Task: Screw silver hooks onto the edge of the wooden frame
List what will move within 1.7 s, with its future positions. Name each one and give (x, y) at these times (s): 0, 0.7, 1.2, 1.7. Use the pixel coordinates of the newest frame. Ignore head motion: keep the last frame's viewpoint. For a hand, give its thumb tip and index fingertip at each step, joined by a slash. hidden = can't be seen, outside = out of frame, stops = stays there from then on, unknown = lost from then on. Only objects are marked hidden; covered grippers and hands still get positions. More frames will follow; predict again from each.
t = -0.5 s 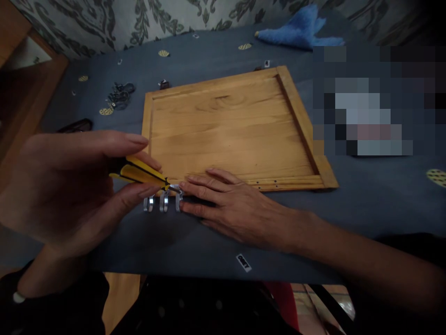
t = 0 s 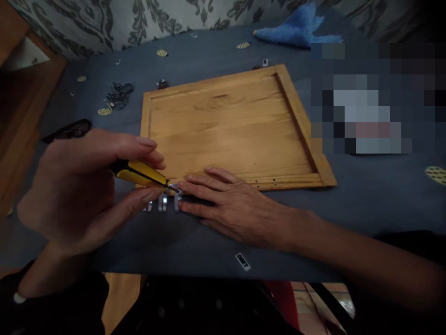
left hand: (159, 188)/(154, 148) (148, 185)/(140, 145) unknown

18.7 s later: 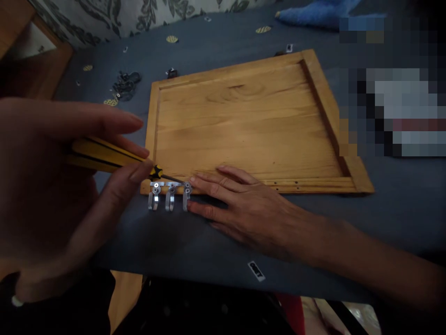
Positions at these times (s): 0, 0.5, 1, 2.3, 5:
right hand: (209, 217)/(187, 205) (209, 217)/(187, 206) (211, 217)/(187, 208) (210, 228)/(186, 214) unknown

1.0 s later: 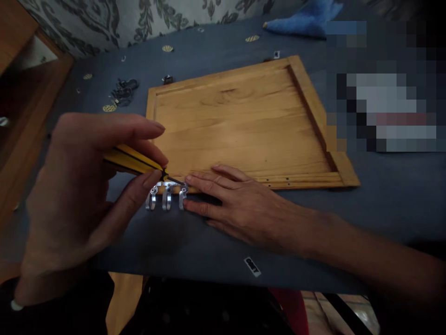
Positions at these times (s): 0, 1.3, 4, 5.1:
right hand: (207, 214)/(184, 205) (206, 225)/(183, 212) unknown

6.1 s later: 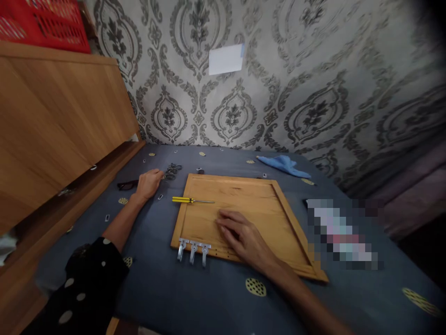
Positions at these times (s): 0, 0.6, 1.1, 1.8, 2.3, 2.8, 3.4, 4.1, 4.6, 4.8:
silver metal hook: hidden (164, 180) (164, 185) (164, 193) (157, 190) (174, 196) (203, 206) (210, 235) (216, 257) (216, 258)
silver metal hook: hidden hidden hidden (167, 187) (160, 184) stops
right hand: (224, 227)/(214, 223) (222, 230)/(212, 225) (223, 230)/(212, 226) (222, 230)/(212, 227) (222, 231)/(213, 227) (224, 232)/(215, 227) (225, 234)/(216, 215) (216, 254)/(214, 257) (215, 269)/(214, 277) (215, 270)/(215, 279)

